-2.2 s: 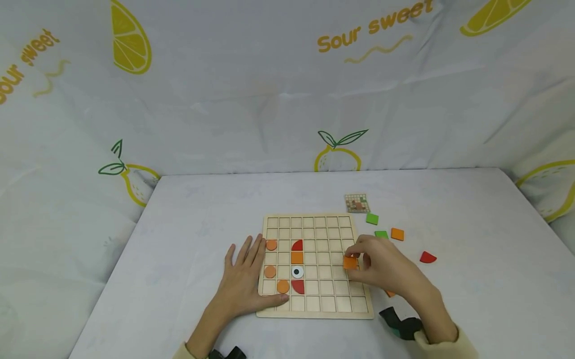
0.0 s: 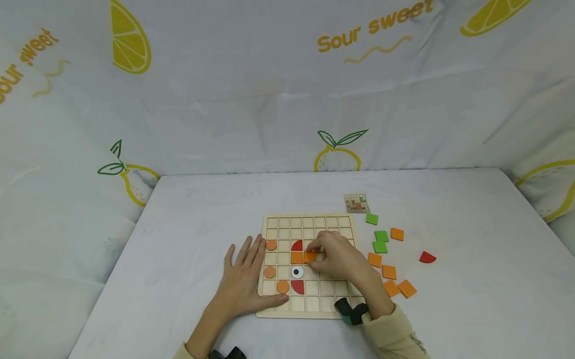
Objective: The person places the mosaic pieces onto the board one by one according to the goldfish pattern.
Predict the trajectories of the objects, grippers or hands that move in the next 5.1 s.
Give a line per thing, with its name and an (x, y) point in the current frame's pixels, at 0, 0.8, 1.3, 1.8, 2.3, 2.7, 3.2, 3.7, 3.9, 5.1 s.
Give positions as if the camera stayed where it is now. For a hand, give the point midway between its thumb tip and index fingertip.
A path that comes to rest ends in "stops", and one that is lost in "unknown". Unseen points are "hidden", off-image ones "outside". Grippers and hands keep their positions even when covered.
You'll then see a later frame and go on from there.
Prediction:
right hand: (314, 261) (317, 262) (317, 262) (318, 261) (318, 260) (327, 256) (352, 255) (373, 259) (376, 263) (378, 264)

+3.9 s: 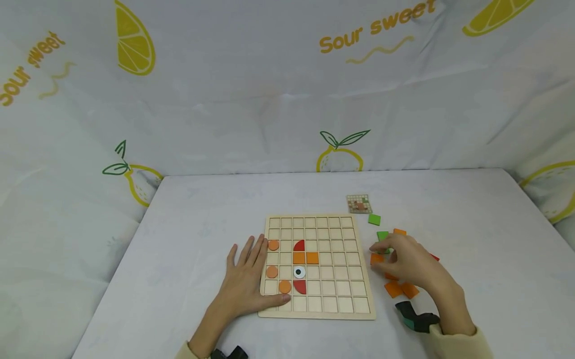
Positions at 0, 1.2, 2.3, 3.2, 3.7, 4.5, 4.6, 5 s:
orange square tile: (377, 259) (377, 259) (358, 255) (323, 258) (314, 263) (313, 269) stops
right hand: (378, 263) (380, 265) (360, 258) (328, 262) (318, 266) (317, 271) stops

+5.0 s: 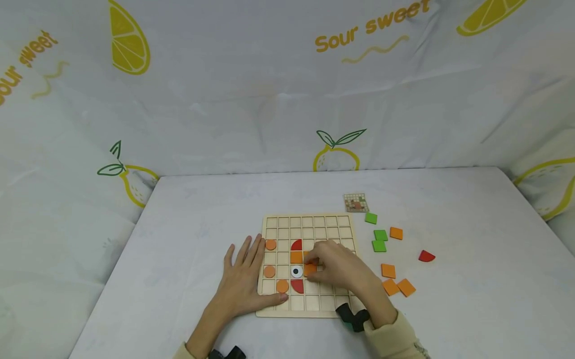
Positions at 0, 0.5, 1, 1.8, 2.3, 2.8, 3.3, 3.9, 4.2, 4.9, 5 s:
right hand: (313, 273) (315, 275) (315, 274) (315, 272) (330, 277) (364, 286) (391, 293) stops

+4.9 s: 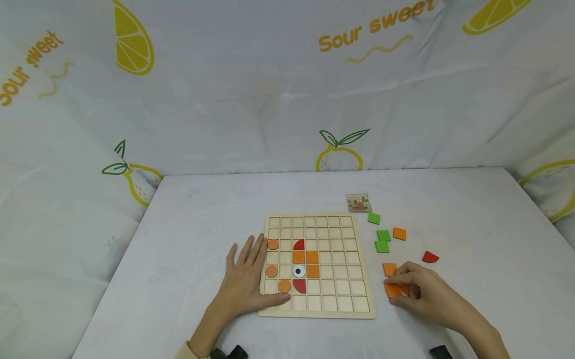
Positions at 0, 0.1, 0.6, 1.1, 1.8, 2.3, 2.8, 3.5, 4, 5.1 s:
orange square tile: (393, 290) (392, 290) (378, 280) (346, 269) (314, 276) (314, 278) (313, 281) stops
right hand: (394, 297) (393, 296) (380, 285) (348, 275) (316, 281) (314, 284) (314, 286) (316, 292) stops

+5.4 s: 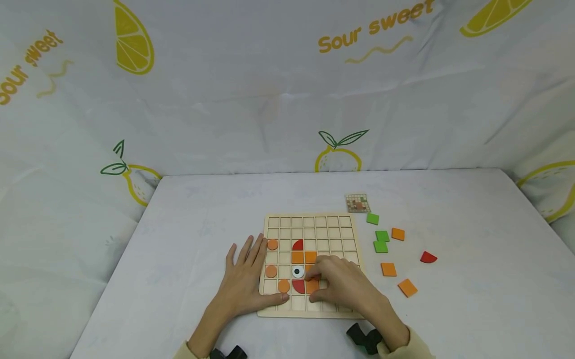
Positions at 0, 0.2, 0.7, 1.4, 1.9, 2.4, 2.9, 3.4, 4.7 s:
orange square tile: (388, 269) (388, 269) (388, 269) (388, 269) (388, 269) (388, 269) (388, 268) (388, 268) (355, 257)
right hand: (315, 294) (314, 293) (314, 292) (335, 279) (360, 274) (384, 270) (393, 275) (390, 275) (359, 261)

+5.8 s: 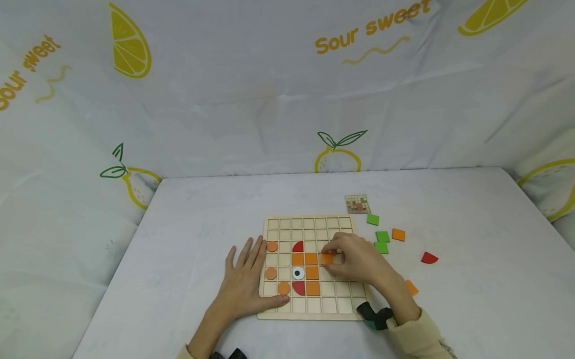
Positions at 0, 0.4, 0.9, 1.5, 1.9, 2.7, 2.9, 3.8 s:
right hand: (332, 262) (331, 261) (330, 262) (330, 262) (330, 260) (351, 276) (358, 282) (408, 296)

